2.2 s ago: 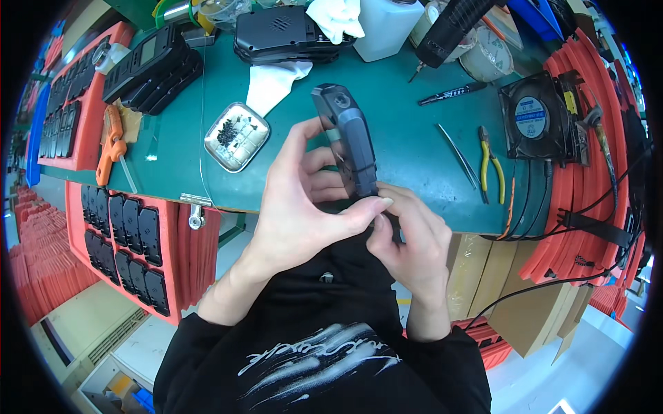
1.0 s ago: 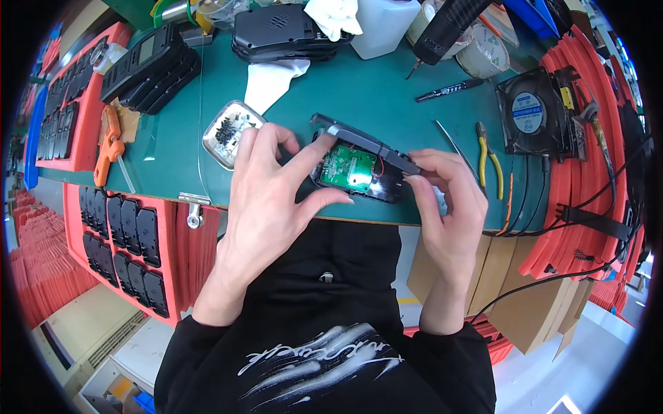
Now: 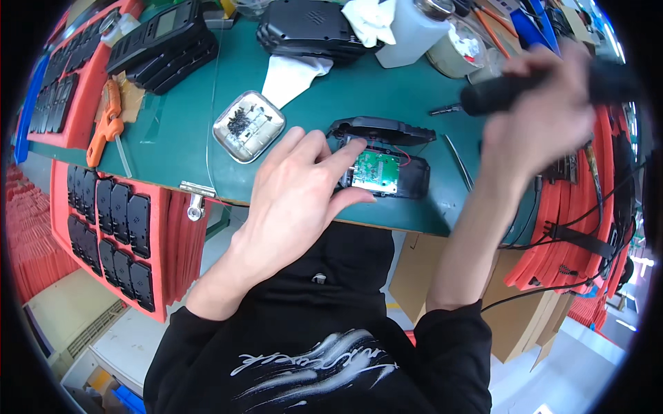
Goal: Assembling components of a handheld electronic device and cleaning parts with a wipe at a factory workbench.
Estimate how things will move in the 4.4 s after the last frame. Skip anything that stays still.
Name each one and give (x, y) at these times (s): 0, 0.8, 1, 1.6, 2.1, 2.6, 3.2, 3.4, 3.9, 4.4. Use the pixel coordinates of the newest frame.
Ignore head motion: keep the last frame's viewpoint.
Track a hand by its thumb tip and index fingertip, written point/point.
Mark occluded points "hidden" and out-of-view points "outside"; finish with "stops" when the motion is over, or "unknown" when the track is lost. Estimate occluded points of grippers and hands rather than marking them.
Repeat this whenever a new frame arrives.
black electric screwdriver: (544, 85) (476, 141) (477, 138) (475, 141) (498, 192) (514, 176) (506, 165) (496, 164) (511, 165) (517, 223)
right hand: (569, 56)/(558, 38) (473, 112)/(487, 64) (467, 104)/(485, 62) (476, 109)/(490, 65) (563, 183)/(568, 98) (534, 162)/(547, 102) (504, 140)/(521, 90) (462, 140)/(495, 108) (472, 110)/(499, 94) (575, 227)/(598, 104)

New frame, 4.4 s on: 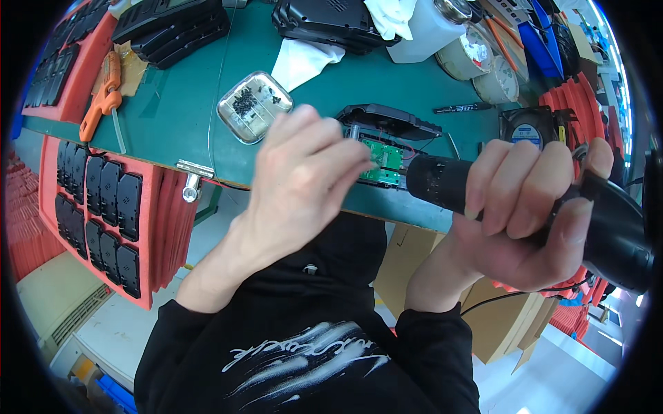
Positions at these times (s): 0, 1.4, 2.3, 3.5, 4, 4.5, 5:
black electric screwdriver: (534, 207) (512, 204) (519, 203) (523, 161) (523, 163) (522, 156) (528, 158)
left hand: (353, 165)/(348, 152) (367, 185)/(367, 130) (362, 183)/(362, 135) (365, 188)/(365, 133) unknown
right hand: (576, 220)/(601, 113) (501, 187)/(534, 142) (481, 160)/(516, 122) (523, 135)/(533, 102) (530, 145)/(541, 99) (496, 100)/(510, 95) (505, 100)/(524, 102)

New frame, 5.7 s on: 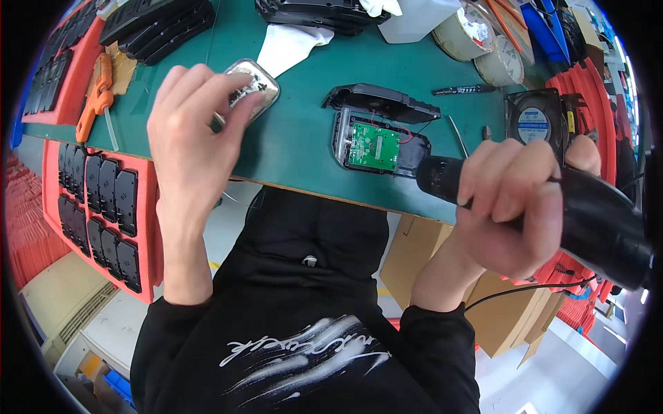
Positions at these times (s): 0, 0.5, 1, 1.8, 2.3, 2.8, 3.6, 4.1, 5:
black front housing with display window: (381, 146) (383, 147) (382, 147) (382, 146) (382, 146) (382, 148) (373, 155) (373, 157) (382, 159)
black back housing: (382, 101) (382, 101) (382, 101) (382, 101) (382, 101) (382, 101) (381, 97) (379, 88) (379, 88)
green circuit board: (373, 146) (373, 147) (375, 146) (373, 147) (373, 147) (374, 148) (381, 117) (379, 79) (379, 79)
black electric screwdriver: (539, 205) (530, 210) (534, 205) (567, 170) (487, 36) stops
left hand: (266, 109)/(256, 95) (359, 175)/(360, 115) (358, 174)/(358, 117) (277, 119)/(269, 109) (336, 202)/(345, 172) (346, 206)/(364, 174) (332, 210)/(346, 182) (326, 190)/(337, 147) (346, 187)/(357, 141)
right hand: (559, 207)/(576, 133) (529, 200)/(558, 140) (503, 147)/(531, 147) (620, 172)/(610, 127) (515, 80)/(527, 77) (420, 186)/(414, 157) (424, 135)/(422, 123) (431, 140)/(437, 125) (410, 167)/(420, 151)

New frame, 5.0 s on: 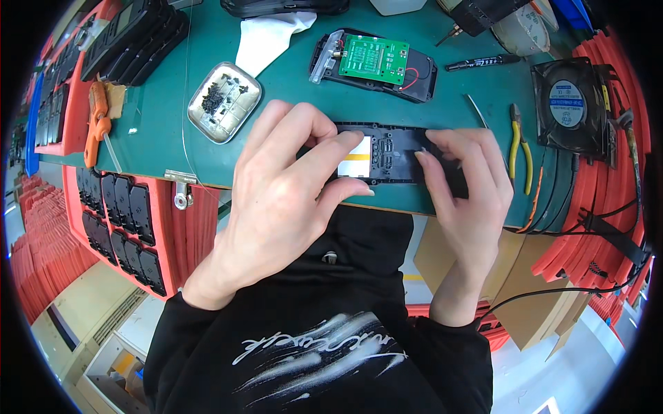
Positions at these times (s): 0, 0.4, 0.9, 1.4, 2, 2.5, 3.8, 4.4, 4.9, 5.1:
black front housing with display window: (387, 154) (378, 155) (371, 151) (367, 154) (367, 154) (367, 154) (367, 149) (363, 166) (391, 156) (378, 146)
white rectangular backlight panel: (355, 157) (355, 157) (360, 162) (370, 177) (290, 252) (264, 227) (307, 241) (309, 239) (282, 235) (269, 231)
left hand: (351, 188)/(355, 136) (349, 187)/(359, 140) (346, 189)/(359, 144) (336, 219)/(289, 110) (299, 291)/(283, 194) (275, 271)/(269, 193) (306, 281)/(316, 214) (307, 280)/(317, 214) (291, 281)/(296, 196) (286, 282)/(279, 186)
right hand: (425, 159)/(435, 140) (387, 160)/(390, 142) (388, 151)/(395, 142) (394, 187)/(409, 174) (308, 274)/(308, 285) (333, 272)/(338, 262) (352, 228)/(393, 219) (375, 239)/(400, 218) (406, 194)/(429, 132) (396, 186)/(425, 123)

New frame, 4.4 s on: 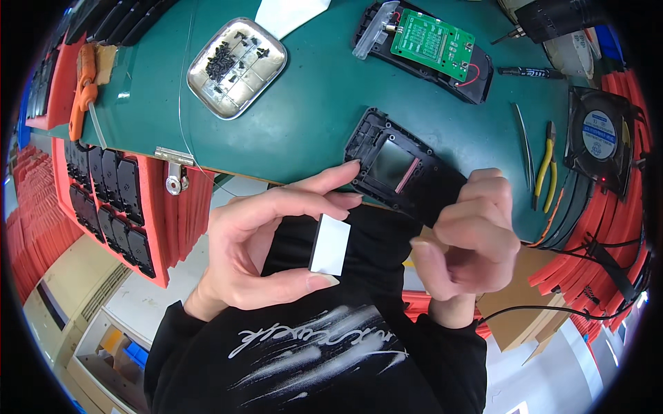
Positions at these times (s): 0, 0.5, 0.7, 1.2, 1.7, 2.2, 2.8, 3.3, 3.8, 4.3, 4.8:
black front housing with display window: (408, 170) (425, 155) (416, 144) (394, 156) stops
white rectangular backlight panel: (330, 245) (308, 244) (300, 242) (242, 261) (243, 260) (247, 245) (253, 240) (235, 228) (250, 226) (256, 220) (264, 219)
left hand: (325, 292)/(339, 214) (309, 295)/(323, 197) (306, 300)/(308, 188) (265, 310)/(228, 187) (258, 292)/(229, 189) (266, 283)/(236, 170) (272, 289)/(238, 161) (259, 272)/(225, 146) (270, 265)/(240, 151) (277, 259)/(247, 151) (281, 256)/(252, 152)
right hand: (401, 247)/(434, 230) (432, 196)/(471, 135) (426, 188)/(474, 128) (275, 349)/(291, 258) (264, 368)/(255, 268) (295, 361)/(282, 319) (289, 294)/(282, 285) (285, 279)/(281, 278) (297, 259)/(288, 258) (317, 275)/(291, 256) (326, 269)/(304, 258)

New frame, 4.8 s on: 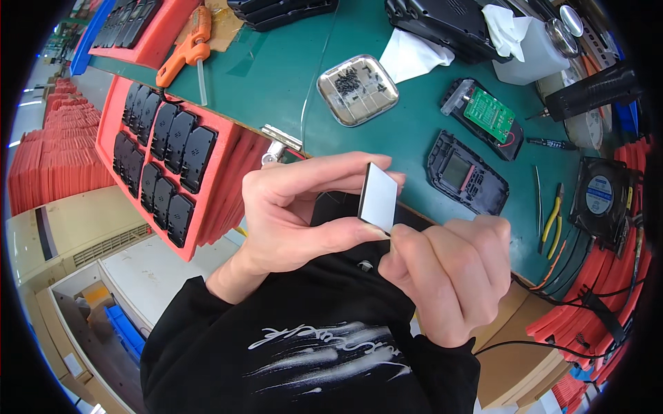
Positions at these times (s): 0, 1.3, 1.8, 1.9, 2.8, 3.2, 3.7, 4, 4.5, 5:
white rectangular backlight panel: (378, 198) (382, 197) (389, 210) (391, 215) (385, 220) (386, 223) (391, 232) (388, 237) (390, 240) (397, 249)
left hand: (376, 231)/(380, 151) (381, 228)/(382, 152) (385, 243)/(395, 161) (385, 253)/(392, 166) (374, 257)/(395, 171) (376, 259)/(397, 173) (381, 268)/(404, 184) (375, 277)/(404, 185) (374, 289)/(399, 184) (372, 291)/(397, 186)
right hand: (404, 248)/(406, 226) (404, 256)/(405, 223) (400, 235)/(415, 234) (404, 235)/(421, 236) (370, 279)/(412, 235) (376, 272)/(412, 239) (418, 235)/(442, 227) (443, 230)/(448, 226) (449, 203)/(443, 210) (472, 213)/(452, 215)

